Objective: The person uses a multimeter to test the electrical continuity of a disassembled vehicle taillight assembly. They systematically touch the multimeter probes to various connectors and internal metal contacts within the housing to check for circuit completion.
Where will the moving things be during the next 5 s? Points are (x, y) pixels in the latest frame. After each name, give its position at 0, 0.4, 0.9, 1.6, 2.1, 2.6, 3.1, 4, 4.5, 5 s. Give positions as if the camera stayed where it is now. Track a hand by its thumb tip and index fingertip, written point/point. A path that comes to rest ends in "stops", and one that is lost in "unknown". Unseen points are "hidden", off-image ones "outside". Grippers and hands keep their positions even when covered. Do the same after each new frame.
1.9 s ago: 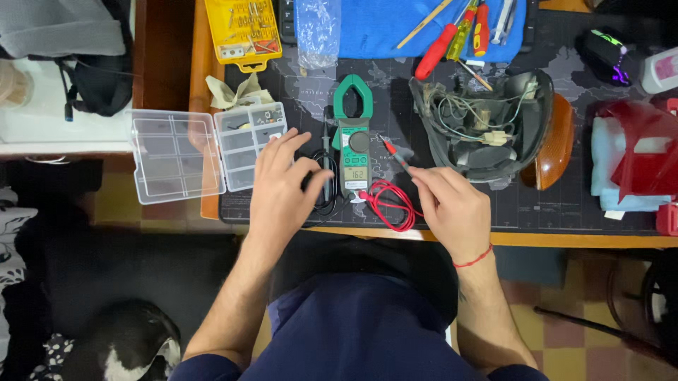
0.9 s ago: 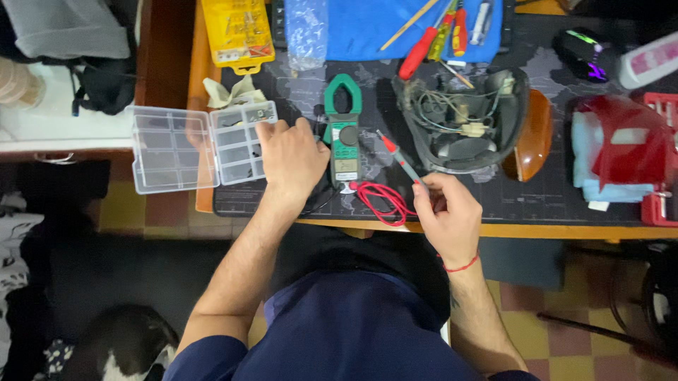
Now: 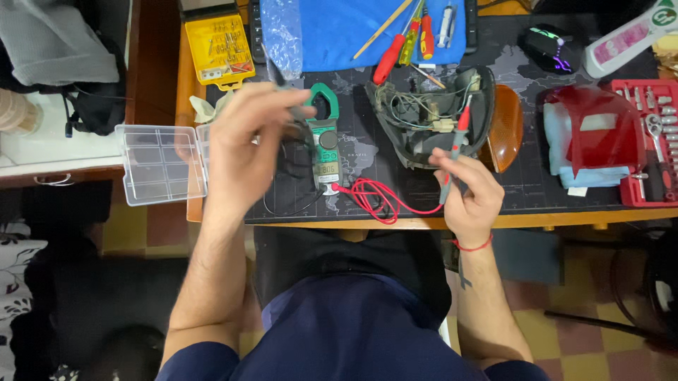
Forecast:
red-tipped grey test probe: (457, 146) (494, 161) (500, 168) (557, 140) (535, 153) (369, 144) (352, 153) (329, 116) stops
black-tipped grey test probe: (286, 97) (381, 116) (418, 122) (383, 142) (377, 144) (293, 148) (298, 146) (289, 138) hidden hidden
green clamp multimeter: (324, 138) (324, 138) (324, 138) (324, 138) (324, 138) (324, 138) (324, 138) (314, 131) stops
left hand: (281, 107)/(305, 92) (380, 146)/(403, 97) (407, 142)/(443, 118) (390, 179)/(391, 160) (380, 183)/(388, 150) (291, 168)/(307, 151) (283, 153)/(296, 143) (309, 151)/(304, 143) stops
right hand: (448, 170)/(439, 157) (469, 179)/(486, 141) (482, 159)/(491, 147) (512, 157)/(605, 109) (516, 170)/(565, 117) (360, 175)/(354, 138) (348, 171)/(338, 141) (327, 140)/(326, 124) (318, 136)/(312, 125) (318, 135)/(317, 123)

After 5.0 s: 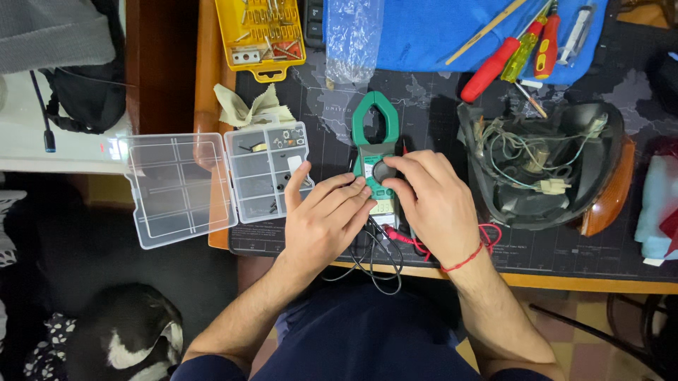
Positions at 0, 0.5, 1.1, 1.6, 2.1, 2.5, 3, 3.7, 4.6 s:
red-tipped grey test probe: (406, 155) (406, 155) (424, 186) (499, 217) (615, 269) (646, 263) (645, 273) outside (652, 297)
black-tipped grey test probe: hidden hidden (353, 187) (337, 187) (460, 211) (546, 234) (582, 243) outside (636, 294)
black taillight housing: (541, 163) (541, 163) (541, 163) (541, 163) (541, 163) (541, 163) (541, 163) (541, 163) (572, 195)
beige wiring connector: (552, 186) (552, 186) (552, 186) (552, 186) (552, 186) (552, 186) (552, 186) (553, 187) (510, 222)
left hand: (374, 198)/(370, 190) (369, 194)/(368, 188) (353, 191)/(345, 188) (346, 192)/(335, 194) (451, 226)/(472, 229) (537, 243)/(579, 207) (575, 233)/(616, 225) (566, 209)/(590, 180) (517, 234)/(561, 230)
right hand: (387, 176)/(388, 161) (393, 180)/(393, 161) (419, 213)/(414, 188) (500, 250)/(470, 240) (612, 302)/(617, 246) (621, 269)/(652, 257) (638, 277)/(640, 244) (674, 272)/(671, 265) (636, 295)/(630, 275)

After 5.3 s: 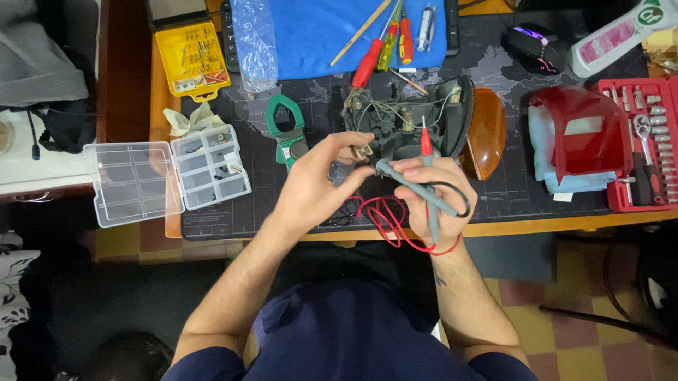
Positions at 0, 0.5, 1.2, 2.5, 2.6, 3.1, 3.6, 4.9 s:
red-tipped grey test probe: (429, 182) (424, 181) (460, 170) (412, 171) (411, 173) (415, 172) (413, 173) (406, 183)
black-tipped grey test probe: (413, 187) (405, 195) (330, 190) (297, 176) (296, 174) (293, 176) (301, 177) (325, 185)
beige wiring connector: (361, 151) (376, 149) (360, 140) (341, 136) (341, 136) (345, 132) (341, 138) (356, 143)
left hand: (368, 168)/(367, 141) (374, 165)/(380, 155) (347, 159)/(359, 147) (330, 152)/(327, 143) (329, 153)/(326, 145) (326, 150)/(324, 138) (329, 154)/(326, 144) (351, 164)/(351, 151)
right hand: (394, 186)/(404, 175) (383, 193)/(397, 174) (443, 164)/(435, 139) (380, 160)/(370, 142) (379, 160)/(371, 142) (385, 158)/(374, 144) (378, 158)/(371, 146) (372, 160)/(369, 149)

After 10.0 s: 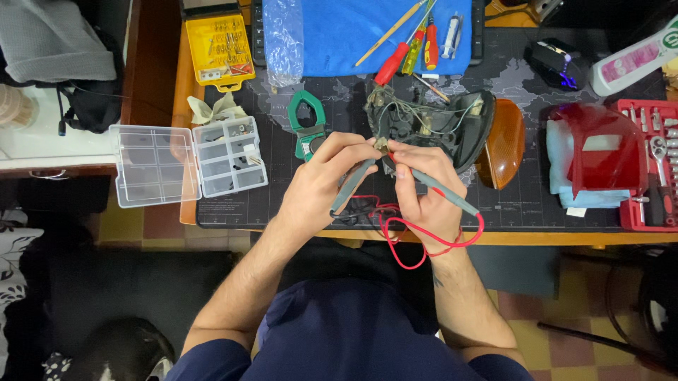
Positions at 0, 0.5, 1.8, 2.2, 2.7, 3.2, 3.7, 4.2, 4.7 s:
red-tipped grey test probe: (434, 184) (436, 185) (438, 188) (447, 189) (438, 189) (443, 189) (451, 188) (483, 180) (457, 208)
black-tipped grey test probe: (355, 180) (357, 184) (353, 185) (338, 177) (336, 175) (333, 175) (345, 184) (388, 189) (357, 215)
beige wiring connector: (381, 144) (383, 145) (386, 141) (389, 141) (387, 139) (389, 140) (396, 140) (427, 143) (422, 148)
left hand: (374, 164)/(382, 154) (368, 164)/(383, 156) (375, 161)/(381, 152) (374, 160)/(375, 146) (372, 158)/(374, 147) (371, 159)/(372, 145) (384, 164)/(382, 154) (407, 168)/(415, 150) (383, 194)/(382, 180)
right hand: (400, 159)/(395, 157) (402, 160)/(396, 158) (409, 164)/(402, 157) (419, 164)/(412, 154) (414, 166)/(407, 153) (418, 167)/(413, 155) (428, 168)/(424, 158) (462, 163)/(458, 154) (438, 194)/(449, 182)

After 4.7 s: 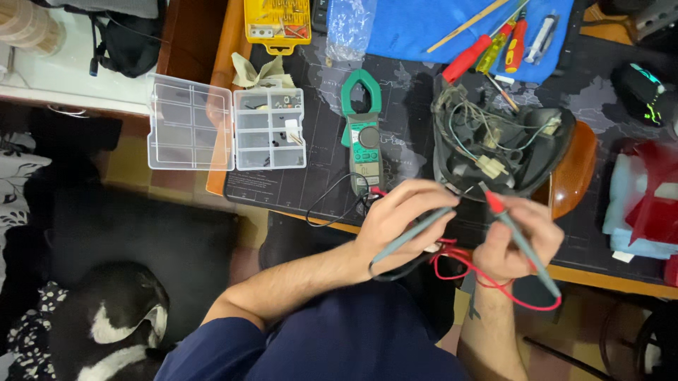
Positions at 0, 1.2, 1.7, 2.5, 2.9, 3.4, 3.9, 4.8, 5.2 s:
red-tipped grey test probe: (521, 241) (409, 215) (410, 214) (410, 208) (416, 210) (412, 186) (454, 218) (544, 215) (523, 200)
black-tipped grey test probe: (415, 231) (326, 210) (326, 209) (328, 204) (325, 202) (310, 180) (310, 185) (437, 212) (428, 213)
left hand: (449, 214)/(454, 200) (353, 197)/(351, 187) (355, 195)/(354, 184) (357, 190)/(355, 180) (355, 187)/(354, 179) (336, 164)/(331, 154) (346, 169)/(341, 157) (473, 196)/(488, 186) (465, 200)/(476, 189)
right hand: (503, 222)/(517, 210) (385, 207)/(395, 203) (388, 206)/(399, 201) (390, 199)/(397, 194) (396, 200)/(405, 195) (397, 175)/(389, 161) (437, 202)/(439, 186) (519, 185)/(541, 162) (491, 171)/(515, 154)

